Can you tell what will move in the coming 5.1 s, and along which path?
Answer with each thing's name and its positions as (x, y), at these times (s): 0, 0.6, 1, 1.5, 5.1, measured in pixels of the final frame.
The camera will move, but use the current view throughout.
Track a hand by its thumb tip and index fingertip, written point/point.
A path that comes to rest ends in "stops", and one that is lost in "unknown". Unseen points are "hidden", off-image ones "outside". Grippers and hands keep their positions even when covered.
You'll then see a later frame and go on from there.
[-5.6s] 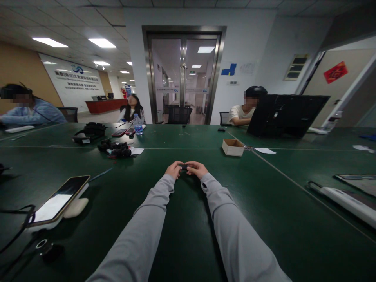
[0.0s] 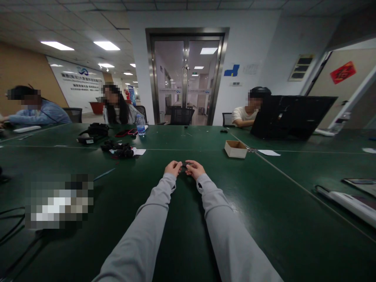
left hand: (181, 162)/(180, 166) (180, 161)/(181, 169) (180, 161)/(180, 172) (181, 163)/(180, 168) (192, 161)/(196, 155)

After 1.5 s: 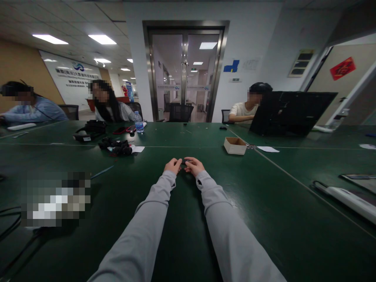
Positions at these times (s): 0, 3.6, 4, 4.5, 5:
left hand: (181, 160)/(180, 165) (191, 158)/(195, 152) (180, 160)/(182, 162) stops

